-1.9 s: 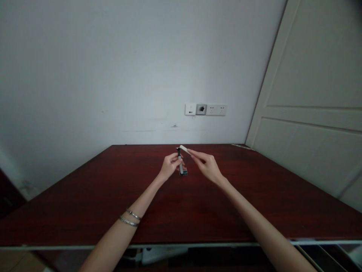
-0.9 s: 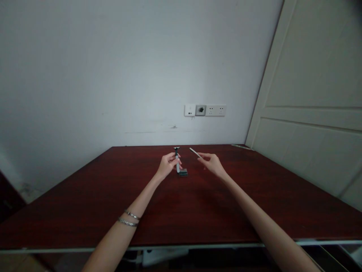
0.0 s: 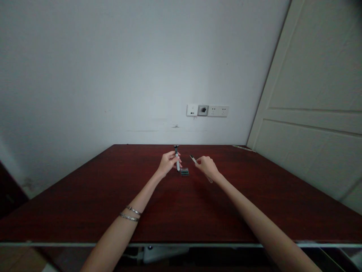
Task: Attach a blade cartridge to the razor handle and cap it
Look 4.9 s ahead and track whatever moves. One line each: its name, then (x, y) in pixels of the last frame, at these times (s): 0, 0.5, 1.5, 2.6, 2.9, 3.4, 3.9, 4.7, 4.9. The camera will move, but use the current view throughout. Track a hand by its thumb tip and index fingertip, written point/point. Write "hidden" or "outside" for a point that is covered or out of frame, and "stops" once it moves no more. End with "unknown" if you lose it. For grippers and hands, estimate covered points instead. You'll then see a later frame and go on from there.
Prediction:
long white brush: (197, 163) (199, 178) (200, 182) stops
razor blade cartridge: hidden hidden hidden hidden hidden (183, 170) (184, 161) stops
right hand: (196, 163)/(196, 164) (195, 170)/(196, 171) (185, 171)/(184, 172) (184, 172)/(184, 173) (184, 171)/(185, 173) (185, 170)/(184, 171) (186, 161)/(185, 163) (186, 162)/(183, 161) (187, 162)/(184, 160)

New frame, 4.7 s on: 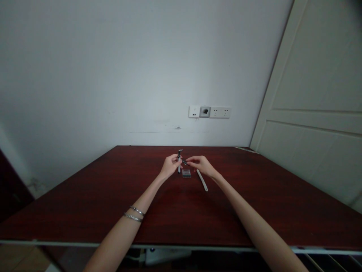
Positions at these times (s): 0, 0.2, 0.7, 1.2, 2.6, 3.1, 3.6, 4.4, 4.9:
razor blade cartridge: (185, 162) (185, 161) (184, 161) (188, 153) (186, 156) stops
left hand: (183, 161)/(182, 159) (181, 159)/(180, 157) (181, 159)/(180, 157) (182, 160)/(179, 159) (190, 169)/(187, 167) (190, 167)/(187, 167) (187, 164)/(184, 169) stops
right hand: (188, 163)/(185, 162) (189, 164)/(186, 161) (188, 162)/(186, 160) (191, 155)/(189, 153) (189, 156)/(188, 154) stops

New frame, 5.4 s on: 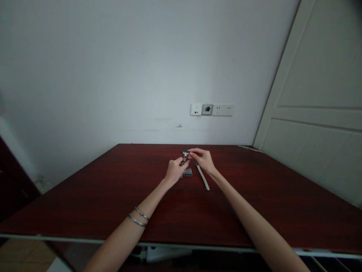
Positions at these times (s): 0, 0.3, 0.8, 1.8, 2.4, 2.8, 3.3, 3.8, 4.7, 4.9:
silver and black razor handle: (184, 162) (185, 161) (184, 161) (183, 161) (183, 161) (181, 161) (178, 157) (179, 158) (182, 169) (182, 169)
razor blade cartridge: (186, 152) (186, 151) (185, 151) (184, 151) (183, 152) (182, 150) (177, 144) (178, 146) (180, 160) (180, 161)
left hand: (188, 162)/(186, 166) (188, 162)/(186, 167) (188, 161)/(185, 166) (187, 161)/(186, 165) (187, 161)/(186, 164) (187, 158)/(184, 163) (181, 150)/(184, 154) (181, 152)/(184, 156) (173, 167)/(173, 162) (174, 168)/(175, 163)
right hand: (190, 154)/(188, 152) (191, 152)/(189, 150) (190, 153)/(187, 151) (189, 152)/(185, 152) (189, 153)/(185, 153) (190, 154)/(188, 147) (181, 166)/(184, 171) (178, 168)/(181, 175) (179, 176)/(181, 175) (180, 176)/(182, 175)

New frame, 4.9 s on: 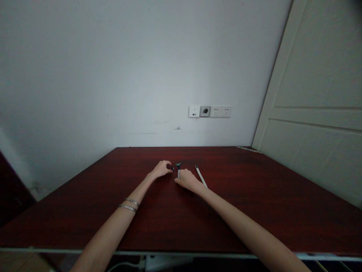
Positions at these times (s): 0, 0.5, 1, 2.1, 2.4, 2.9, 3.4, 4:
razor blade cartridge: (172, 168) (171, 167) (180, 163) (179, 160) (180, 160) (186, 168) (186, 174) (185, 174)
left hand: (172, 171)/(173, 167) (173, 171)/(174, 167) (177, 163)/(181, 159) (177, 159)/(181, 158) (177, 159)/(181, 160) (180, 169)/(180, 161) (185, 180)/(185, 171) (184, 179)/(185, 169)
right hand: (178, 180)/(180, 178) (175, 177)/(179, 177) (185, 165)/(185, 161) (185, 163)/(182, 161) (185, 163)/(182, 161) (191, 169)/(190, 169) (190, 175)/(190, 176) (190, 174)/(188, 175)

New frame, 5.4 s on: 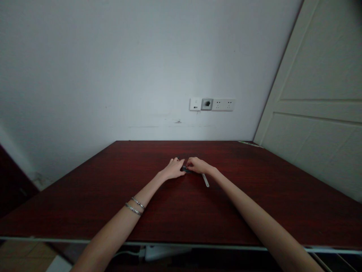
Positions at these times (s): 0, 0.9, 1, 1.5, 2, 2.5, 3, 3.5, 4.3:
razor blade cartridge: (186, 167) (186, 160) (185, 157) (183, 160) (185, 161) (187, 162) (186, 167) stops
left hand: (185, 172)/(186, 163) (186, 162)/(183, 156) (182, 155)/(181, 159) (184, 160)/(182, 164) (184, 161)/(183, 164) (185, 166)/(184, 162) (185, 174)/(187, 163) stops
right hand: (188, 168)/(186, 168) (189, 161)/(188, 162) (189, 159)/(188, 159) (186, 161)/(185, 160) (186, 160)/(186, 162) (188, 161)/(188, 164) (187, 165)/(187, 168) stops

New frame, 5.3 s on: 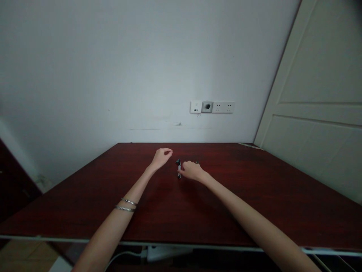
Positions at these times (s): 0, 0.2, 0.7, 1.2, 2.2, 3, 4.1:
silver and black razor handle: (179, 170) (178, 166) (178, 164) (214, 152) (233, 165) hidden (233, 167)
clear cartridge tray: hidden hidden hidden (188, 171) (187, 169) (205, 164) (240, 166)
razor blade cartridge: (178, 162) (178, 162) (178, 160) (211, 144) (229, 158) hidden (227, 158)
left hand: (172, 152)/(173, 152) (170, 153)/(172, 153) (167, 151)/(169, 150) (184, 170)/(183, 159) (186, 174)/(189, 155) (206, 170)/(208, 149) (182, 158)/(183, 154)
right hand: (178, 171)/(183, 172) (176, 174)/(179, 172) (177, 174)/(179, 172) (214, 158)/(218, 161) (235, 168)/(242, 174) (209, 172)/(207, 163) (245, 171)/(241, 166)

